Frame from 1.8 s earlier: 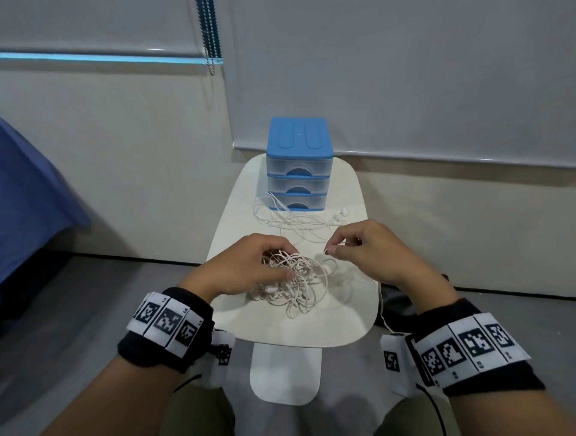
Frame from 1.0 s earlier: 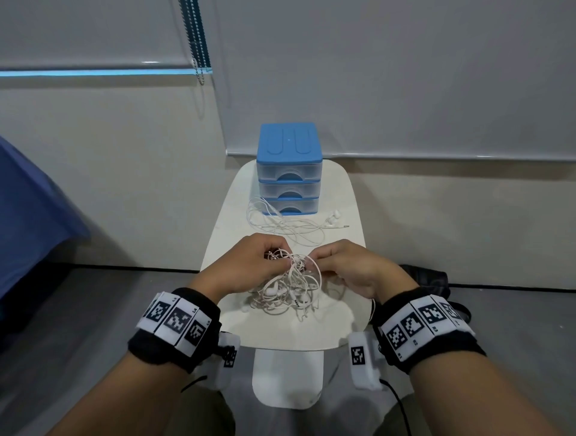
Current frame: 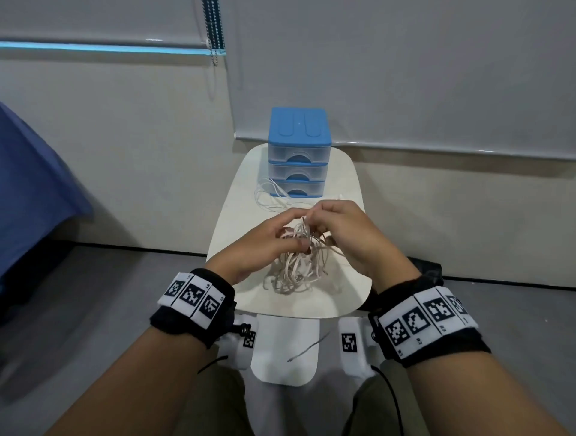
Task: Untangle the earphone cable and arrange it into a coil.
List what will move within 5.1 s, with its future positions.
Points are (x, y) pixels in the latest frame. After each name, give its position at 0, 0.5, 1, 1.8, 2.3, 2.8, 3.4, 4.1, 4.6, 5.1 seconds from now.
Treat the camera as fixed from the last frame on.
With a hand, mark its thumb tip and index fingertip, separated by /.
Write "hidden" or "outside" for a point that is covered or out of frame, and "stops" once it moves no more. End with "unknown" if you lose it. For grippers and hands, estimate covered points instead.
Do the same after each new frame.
tangled white earphone cables: (296, 259) (282, 247) (282, 252) (274, 258) (277, 244) (274, 251) (275, 243) (268, 249) (264, 253) (264, 253)
left hand: (308, 244)/(318, 220) (289, 227)/(303, 221) (301, 224)/(300, 231) (286, 229)/(291, 237) (281, 226)/(281, 235) (287, 227)/(292, 229) (281, 219)/(294, 224) (278, 223)/(282, 225) stops
right hand: (311, 223)/(309, 229) (315, 187)/(304, 191) (317, 173)/(297, 168) (368, 201)/(369, 189) (279, 239)/(299, 258) (501, 70)/(460, 69) (298, 235)/(332, 249) (317, 207)/(325, 216) (395, 181)/(395, 194) (318, 222)/(321, 200)

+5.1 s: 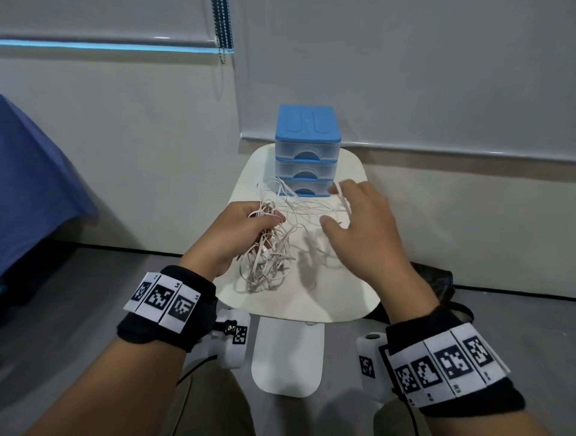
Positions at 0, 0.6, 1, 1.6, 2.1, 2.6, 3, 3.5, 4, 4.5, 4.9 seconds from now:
tangled white earphone cables: (266, 249) (277, 253) (268, 256) (273, 253) (292, 233) (284, 234) (285, 235) (320, 236) (314, 245) (313, 260) (298, 252)
left hand: (277, 220)/(284, 220) (286, 220)/(286, 212) (274, 205)/(278, 203) (264, 248)/(264, 235) (301, 206)/(307, 168) (296, 184)/(298, 163) (291, 162)/(290, 142) (313, 198)/(318, 215) (301, 104)/(310, 121) (322, 217)/(325, 236) (320, 154)/(321, 188)
right hand: (324, 216)/(328, 194) (301, 248)/(292, 241) (293, 254)/(294, 256) (306, 250)/(303, 257) (312, 254)/(306, 252) (295, 228)/(300, 226) (294, 195)/(309, 206) (360, 120)/(340, 134) (303, 204)/(296, 224) outside (321, 191)/(308, 172)

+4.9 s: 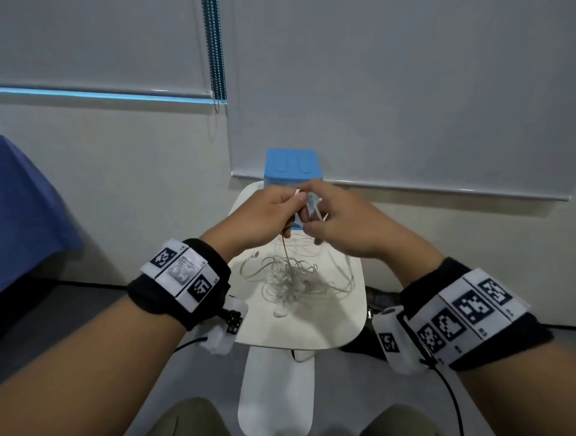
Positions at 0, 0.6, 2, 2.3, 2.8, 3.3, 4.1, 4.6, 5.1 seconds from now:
tangled white earphone cables: (288, 280) (286, 283) (293, 281) (285, 281) (287, 281) (292, 267) (288, 277) (286, 280) (284, 283)
left hand: (306, 192)/(308, 221) (297, 206)/(304, 215) (275, 281)/(268, 273) (270, 286)/(258, 277) (272, 290)/(261, 276) (285, 274)/(270, 267) (283, 242)/(280, 250) (295, 273)/(293, 257) (287, 271)/(290, 270)
right hand: (307, 224)/(296, 207) (304, 190)/(320, 208) (387, 120)/(411, 151) (332, 216)/(328, 214) (314, 279)/(312, 280) (322, 227)/(332, 237) (323, 243)/(331, 257) (356, 195)/(352, 207) (390, 178)/(389, 183)

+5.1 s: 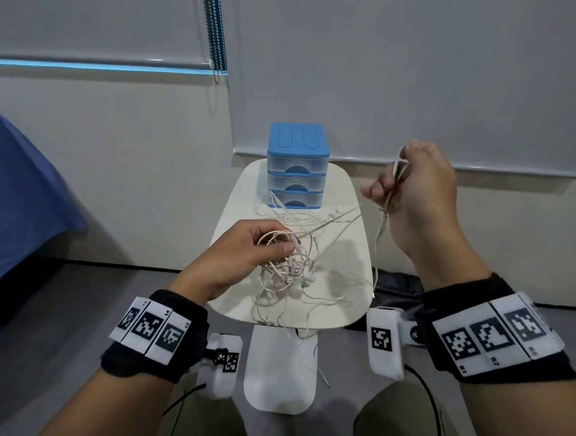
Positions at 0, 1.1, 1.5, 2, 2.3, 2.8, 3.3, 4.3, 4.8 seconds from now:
tangled white earphone cables: (287, 262) (310, 241) (312, 243) (294, 250) (292, 248) (290, 266) (285, 271) (294, 270) (296, 270)
left hand: (290, 249)/(294, 248) (306, 238)/(299, 233) (304, 243)/(296, 232) (297, 237)/(301, 241) (302, 229)/(296, 229) (290, 247)/(295, 249) (283, 244)/(279, 251) (288, 253)/(282, 256) (286, 256)/(285, 262)
right hand: (402, 150)/(401, 156) (339, 198)/(345, 210) (354, 191)/(347, 193) (360, 195)/(352, 201) (348, 214)/(345, 226) (353, 222)/(349, 229) (351, 242)/(343, 245) (328, 270)/(333, 278) (342, 262)/(347, 268)

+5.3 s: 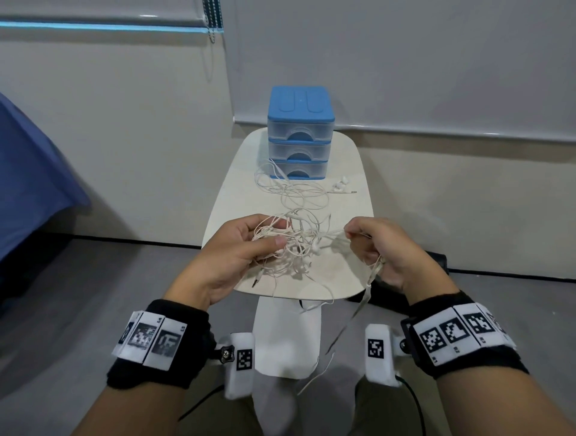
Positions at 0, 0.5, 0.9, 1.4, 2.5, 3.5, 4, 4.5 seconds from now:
tangled white earphone cables: (289, 243) (288, 234) (290, 240) (297, 251) (293, 246) (295, 245) (290, 247) (296, 250)
left hand: (284, 242)/(288, 228) (263, 219)/(271, 199) (263, 232)/(272, 203) (289, 230)/(290, 233) (277, 223)/(292, 229) (293, 231)/(295, 235) (296, 235)/(298, 235) (294, 224)/(297, 236)
right hand: (349, 233)/(357, 236) (347, 227)/(352, 227) (342, 230)/(345, 232) (319, 244)/(317, 240) (305, 246)/(303, 239) (321, 224)/(317, 213) (281, 223)/(282, 215) (295, 212)/(297, 213)

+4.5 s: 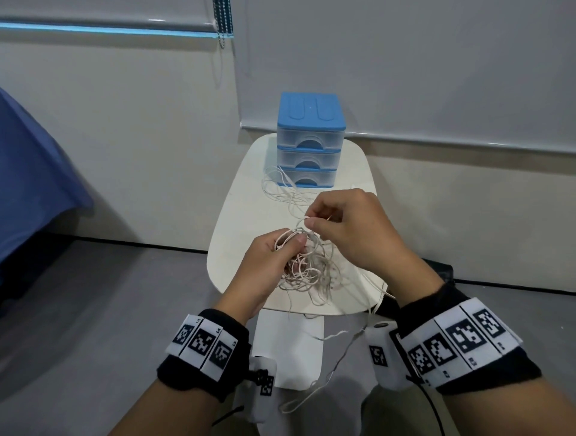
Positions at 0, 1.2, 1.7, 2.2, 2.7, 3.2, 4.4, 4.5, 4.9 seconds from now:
tangled white earphone cables: (307, 263) (306, 260) (306, 262) (304, 262) (310, 236) (312, 234) (305, 244) (305, 244) (312, 246)
left hand: (305, 236)/(307, 247) (303, 240)/(309, 244) (297, 238)/(308, 244) (299, 244)/(302, 248) (289, 197)/(298, 218) (287, 203)/(287, 220) (289, 201)/(295, 209) (295, 204)/(296, 210) (304, 210)/(310, 222)
right hand: (306, 223)/(309, 225) (298, 206)/(288, 173) (318, 253)/(317, 252) (314, 246)/(316, 248) (320, 203)/(358, 208) (334, 194)/(331, 196) (334, 191)/(334, 204) (333, 192)/(334, 206) (339, 181)/(361, 190)

